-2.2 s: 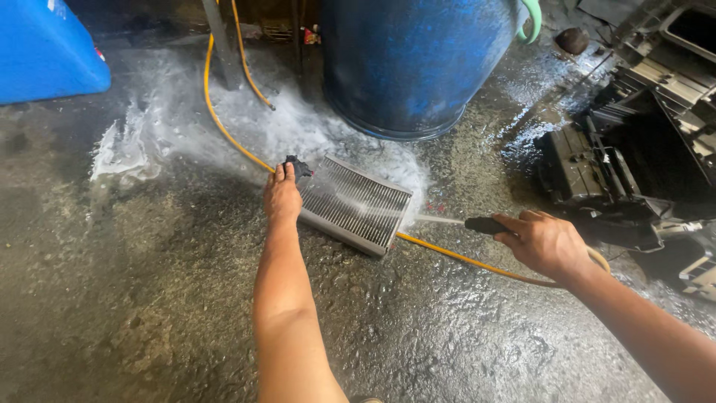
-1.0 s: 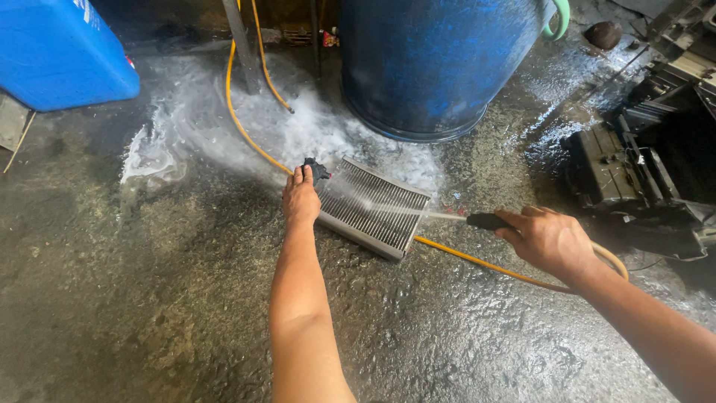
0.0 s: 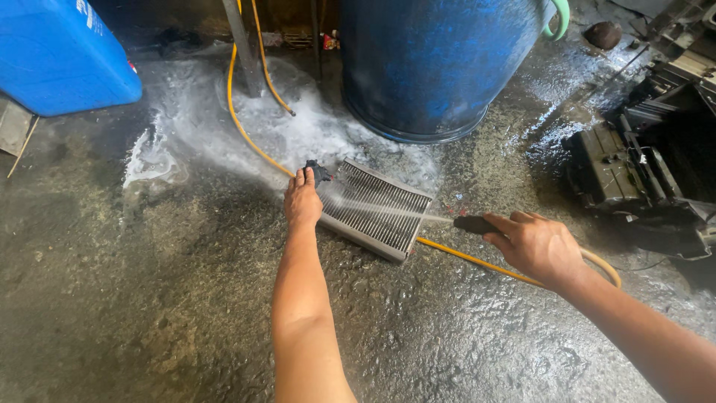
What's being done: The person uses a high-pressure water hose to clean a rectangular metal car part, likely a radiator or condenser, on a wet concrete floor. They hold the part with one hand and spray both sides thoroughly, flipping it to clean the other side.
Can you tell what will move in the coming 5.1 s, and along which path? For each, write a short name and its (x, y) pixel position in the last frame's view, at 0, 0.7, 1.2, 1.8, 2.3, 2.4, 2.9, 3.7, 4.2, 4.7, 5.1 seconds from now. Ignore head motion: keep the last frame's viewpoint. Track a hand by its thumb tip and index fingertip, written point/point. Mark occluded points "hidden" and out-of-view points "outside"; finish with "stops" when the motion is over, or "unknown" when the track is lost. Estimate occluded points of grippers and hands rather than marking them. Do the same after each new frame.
black spray nozzle on yellow hose: (477, 225) (476, 232) (467, 231) (476, 225) (473, 220) (473, 220) (465, 223) (456, 224) (451, 225) (449, 231) (463, 221)
right hand: (486, 236)/(486, 213) (486, 244)/(483, 221) (479, 244)/(478, 222) (483, 237)/(483, 215) (481, 233)/(483, 212) (482, 232)/(484, 211) (474, 235)/(473, 215) (463, 235)/(462, 215) (457, 236)/(459, 214) (458, 244)/(458, 223) (469, 234)/(470, 212)

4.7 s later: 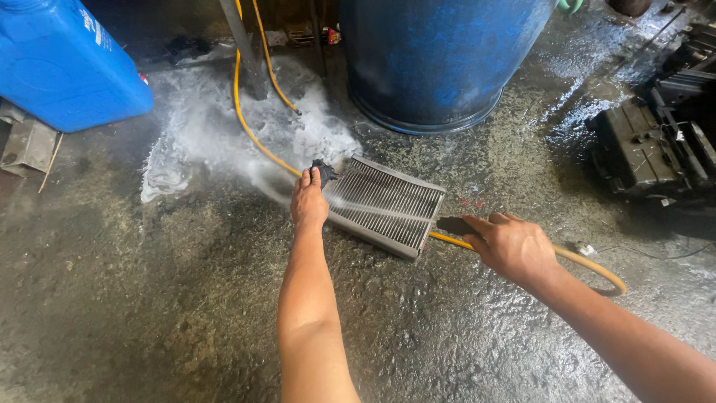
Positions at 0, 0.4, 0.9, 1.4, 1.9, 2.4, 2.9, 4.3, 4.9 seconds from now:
black spray nozzle on yellow hose: (459, 226) (473, 215) (482, 202) (473, 200) (466, 199) (461, 202) (456, 203) (442, 215) (435, 223)
right hand: (468, 240)/(468, 218) (479, 228)/(480, 206) (490, 215)/(493, 197) (478, 212)/(482, 190) (473, 212)/(475, 193) (468, 215)/(471, 196) (465, 215)/(468, 197) (450, 227)/(450, 205) (444, 234)/(443, 212)

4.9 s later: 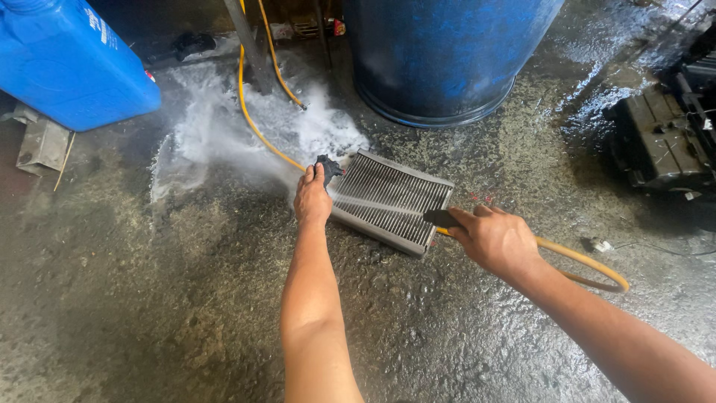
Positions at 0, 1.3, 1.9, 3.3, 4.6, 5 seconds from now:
black spray nozzle on yellow hose: (444, 219) (475, 193) (499, 194) (591, 225) (553, 209) (533, 203)
right hand: (453, 231)/(452, 208) (479, 205)/(483, 182) (502, 205)/(507, 183) (603, 241)/(610, 216) (563, 222)/(565, 202) (544, 218)/(545, 199)

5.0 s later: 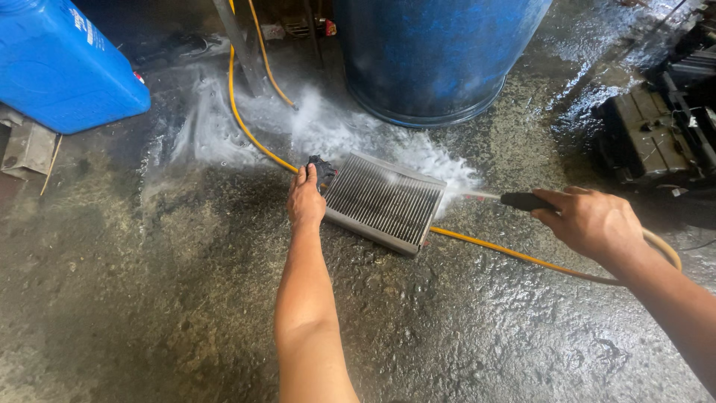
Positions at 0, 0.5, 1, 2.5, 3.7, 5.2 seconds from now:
black spray nozzle on yellow hose: (526, 201) (506, 196) (491, 192) (462, 205) (492, 245) (500, 256)
right hand: (537, 216)/(538, 197) (514, 208)/(513, 188) (501, 207)/(500, 187) (470, 217)/(466, 192) (504, 263)/(502, 236) (516, 274)/(508, 242)

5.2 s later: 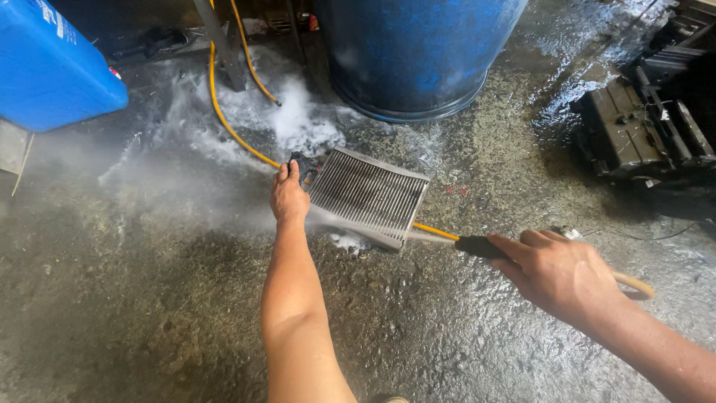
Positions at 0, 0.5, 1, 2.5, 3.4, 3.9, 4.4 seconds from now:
rectangular finned metal radiator core: (365, 198) (364, 198) (365, 199) (363, 193) (381, 141) stops
black spray nozzle on yellow hose: (480, 246) (475, 228) (492, 233) (519, 228) (586, 215) (566, 197) (557, 182)
left hand: (299, 192)/(292, 161) (298, 191)/(291, 160) (297, 191)/(290, 161) (306, 171)/(285, 157) (349, 134)/(347, 100) (338, 131)/(334, 102) (339, 128)/(332, 103)
right hand: (495, 264)/(487, 232) (490, 249)/(481, 215) (507, 250)/(501, 222) (536, 248)/(526, 210) (620, 237)/(607, 193) (593, 211)/(583, 198) (594, 197)/(566, 177)

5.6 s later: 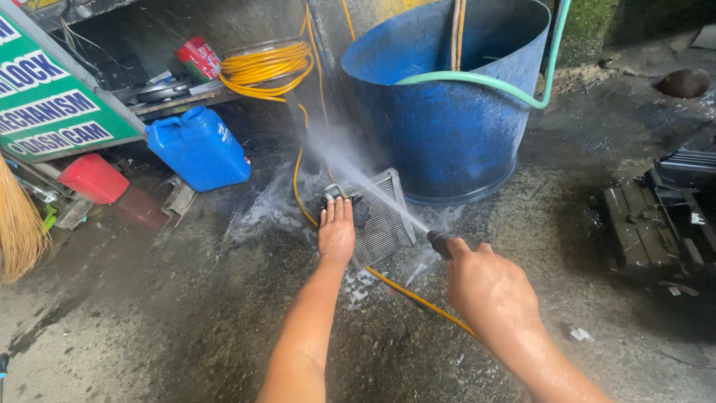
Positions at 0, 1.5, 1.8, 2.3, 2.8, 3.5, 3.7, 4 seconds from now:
black spray nozzle on yellow hose: (441, 243) (457, 273) (459, 279) (455, 275) (452, 260) (441, 256) (437, 263) (435, 269)
left hand: (346, 219)/(345, 199) (346, 214)/(345, 197) (346, 211)/(346, 197) stops
right hand: (457, 266)/(458, 244) (478, 291)/(471, 272) (476, 294)/(472, 282) (473, 290)/(466, 273) (465, 282)/(469, 261) (455, 279)/(460, 261) (456, 283)/(454, 268) (457, 291)/(452, 273)

